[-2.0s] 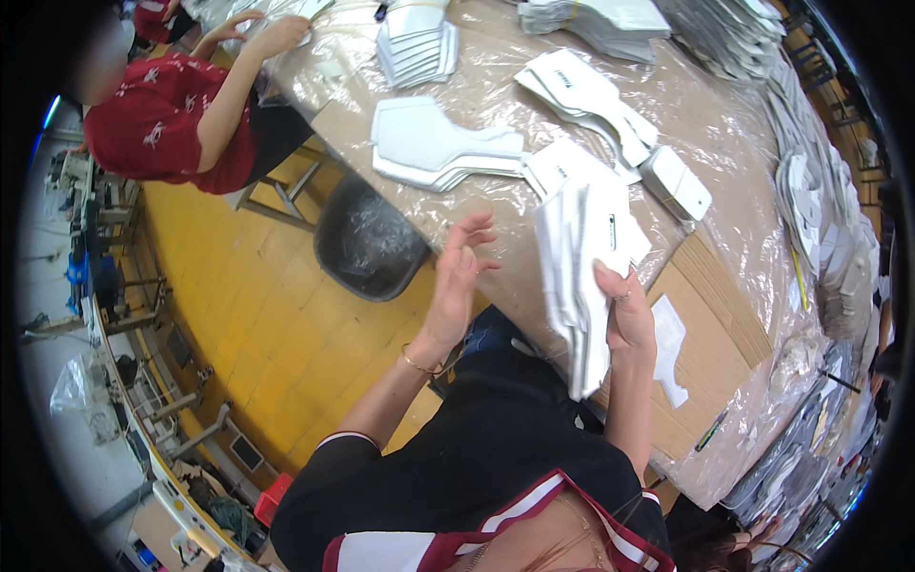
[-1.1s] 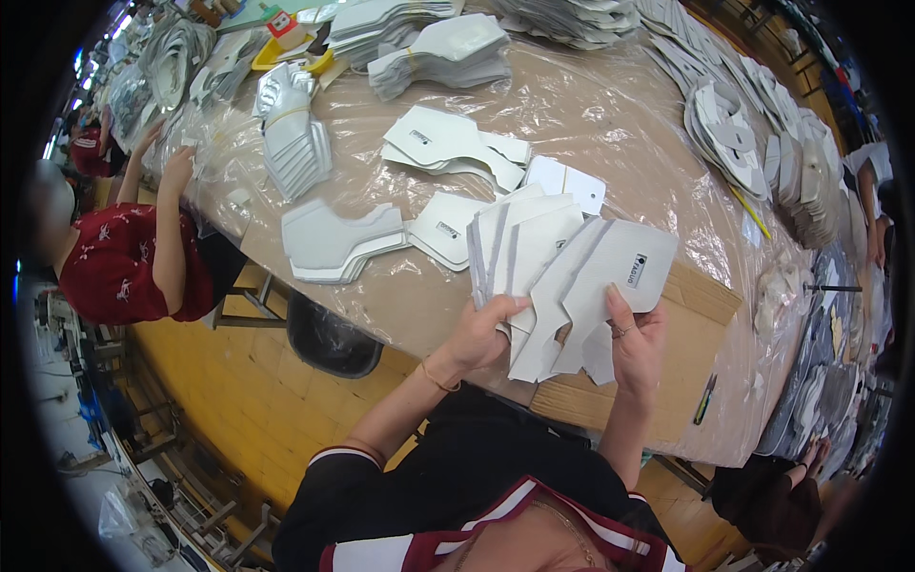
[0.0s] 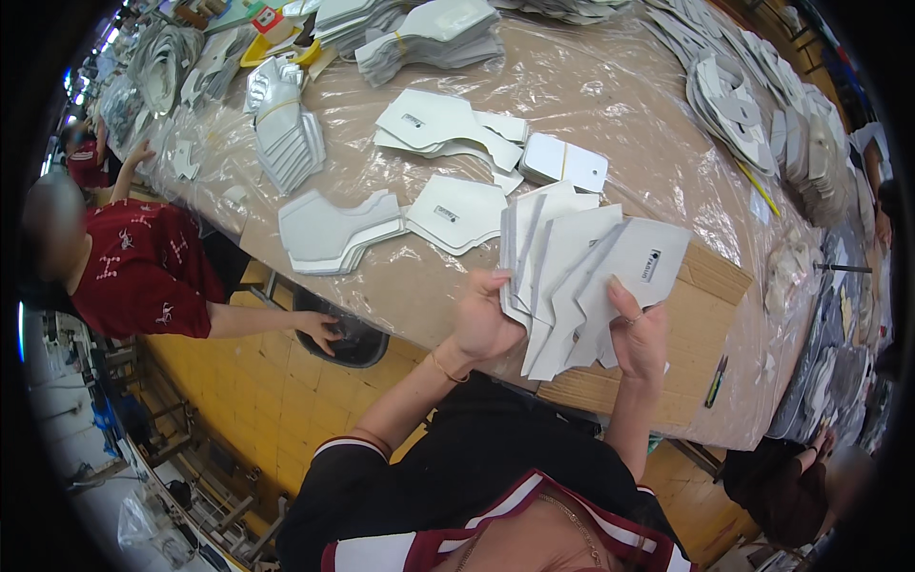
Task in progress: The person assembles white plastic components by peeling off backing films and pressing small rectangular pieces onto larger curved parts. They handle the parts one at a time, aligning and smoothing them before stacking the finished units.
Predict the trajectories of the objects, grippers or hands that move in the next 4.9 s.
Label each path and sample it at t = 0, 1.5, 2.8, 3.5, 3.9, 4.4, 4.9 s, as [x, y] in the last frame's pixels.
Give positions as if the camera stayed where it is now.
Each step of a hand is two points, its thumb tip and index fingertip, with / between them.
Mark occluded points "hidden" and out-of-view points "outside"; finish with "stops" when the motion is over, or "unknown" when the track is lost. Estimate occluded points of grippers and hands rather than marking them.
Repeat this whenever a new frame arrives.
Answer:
small stack of white curved logo pieces: [583, 272] [563, 274] [521, 304] [411, 315] [433, 316] [420, 315] [429, 329]
white curved logo piece: [575, 349] [575, 349] [575, 349] [607, 324] [588, 315] [577, 309] [614, 311]
left hand: [494, 271]/[550, 245] [522, 256]/[554, 248] [460, 301]/[497, 278] [392, 310]/[395, 283] [411, 307]/[412, 283] [399, 312]/[389, 294] [384, 313]/[322, 304]
right hand: [611, 286]/[623, 256] [628, 290]/[604, 261] [536, 305]/[543, 268] [621, 341]/[659, 313] [600, 333]/[619, 308] [585, 351]/[600, 320] [627, 323]/[644, 307]

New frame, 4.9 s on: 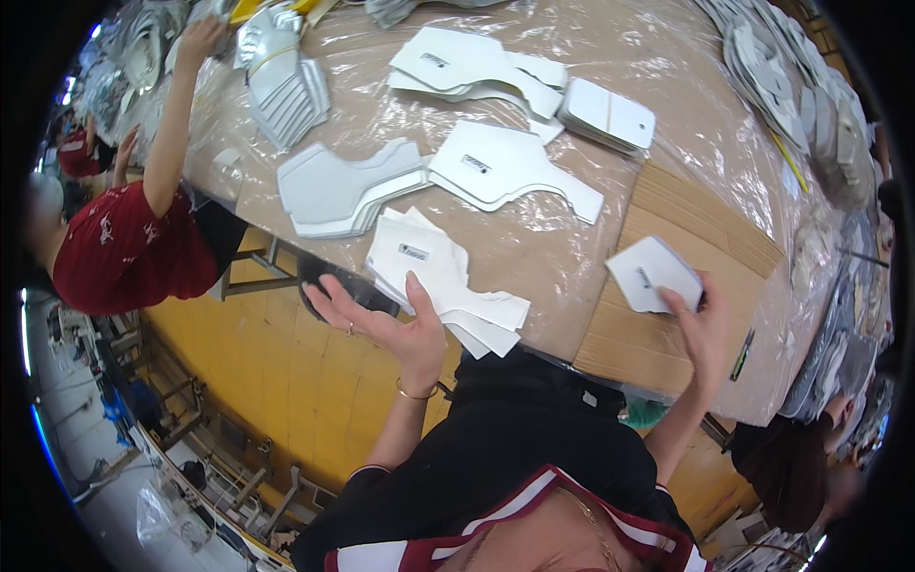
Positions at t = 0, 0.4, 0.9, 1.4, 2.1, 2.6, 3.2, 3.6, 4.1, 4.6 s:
thick stack of white curved logo pieces: [472, 73] [472, 73] [472, 73] [458, 78] [442, 104] [475, 86] [517, 104] [524, 110] [502, 130] [520, 116]
left hand: [405, 280]/[333, 274] [647, 508]/[681, 527] [470, 189]/[472, 143] [421, 96]/[441, 100] [353, 110]/[406, 83] [397, 109]/[413, 72] [427, 121]/[447, 85] [425, 130]/[446, 90] [426, 140]/[449, 106] [421, 138]/[440, 98]
right hand: [663, 290]/[680, 273] [547, 192]/[568, 153] [513, 123]/[532, 62] [498, 103]/[507, 53] [494, 151]/[483, 91] [563, 84]/[533, 74] [608, 110]/[571, 114] [620, 115]/[580, 113] [612, 122]/[561, 119] [603, 155]/[583, 116]

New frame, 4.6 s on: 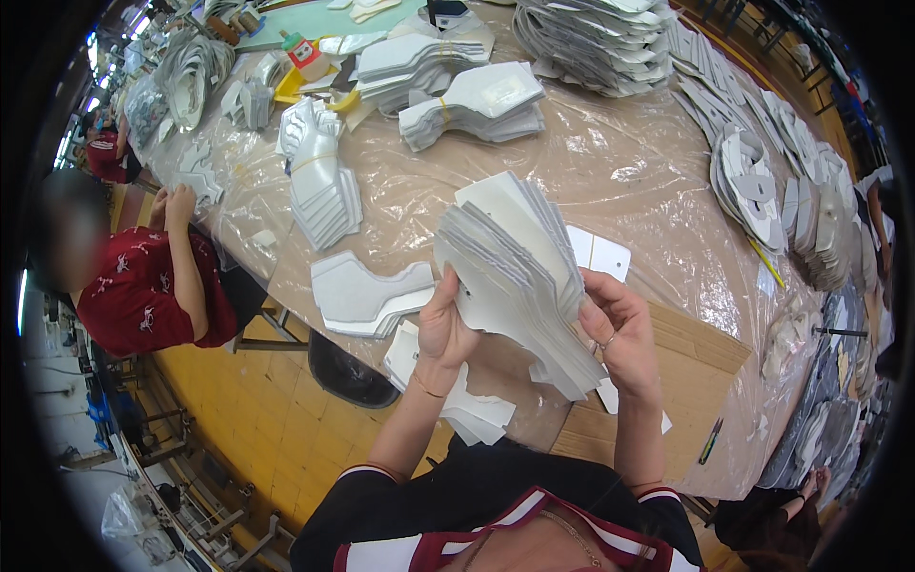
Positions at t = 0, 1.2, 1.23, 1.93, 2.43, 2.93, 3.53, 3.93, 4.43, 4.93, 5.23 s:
thick stack of white curved logo pieces: [518, 272] [522, 281] [523, 281] [534, 291] [532, 284] [538, 288] [543, 296] [500, 284] [494, 302] [509, 314] [530, 324]
white curved logo piece: hidden hidden hidden hidden hidden hidden hidden [635, 284] [667, 368] stops
white curved logo piece: hidden hidden hidden hidden hidden hidden hidden [671, 305] [685, 381] [623, 386] [626, 386]
left hand: [440, 273]/[457, 242] [447, 291]/[473, 254] stops
right hand: [575, 309]/[566, 271] [584, 301]/[584, 270] [585, 299]/[588, 267] [587, 304]/[586, 281] [579, 326]/[574, 289] [586, 329]/[578, 297] [582, 321]/[590, 288] [701, 329]/[699, 303] [704, 389]/[699, 380] [670, 382]/[678, 370] [661, 378]/[664, 366]

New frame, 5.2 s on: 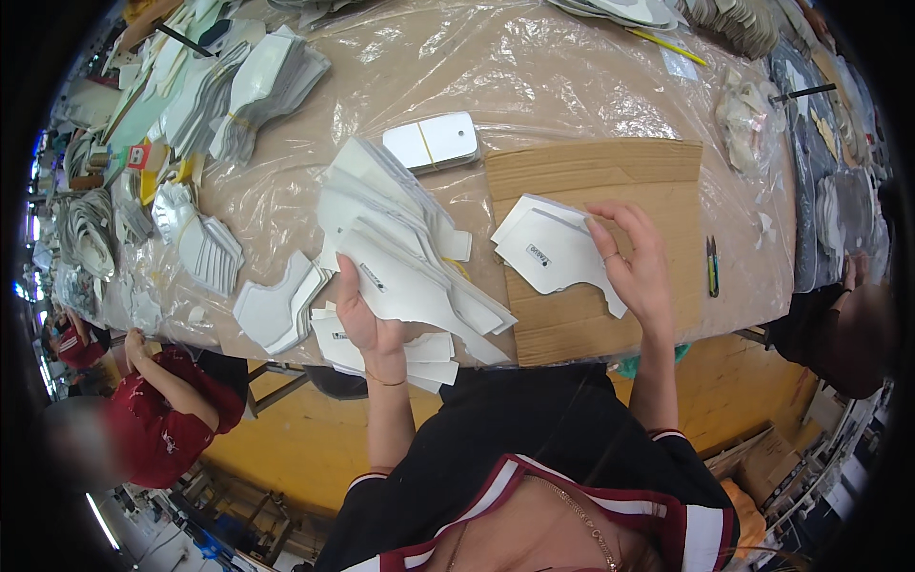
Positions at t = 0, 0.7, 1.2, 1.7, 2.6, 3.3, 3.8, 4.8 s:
thick stack of white curved logo pieces: [400, 250] [404, 254] [391, 256] [396, 255] [453, 231] [461, 235] [465, 226] [470, 221]
white curved logo piece: [559, 255] [553, 274] [540, 309] [542, 299] hidden hidden hidden hidden
left hand: [336, 261]/[358, 223] [337, 269]/[359, 232] [324, 278]/[344, 240] [332, 272]/[352, 235] [379, 251]/[414, 215] [382, 245]/[412, 213] [393, 244]/[422, 212] [379, 247]/[399, 206]
right hand: [595, 227]/[594, 211] [567, 286]/[581, 259] [577, 321]/[565, 307] [570, 307]/[568, 289] [505, 210]/[505, 159] [492, 226]/[504, 183] [512, 216]/[521, 178] [522, 214]/[535, 174]

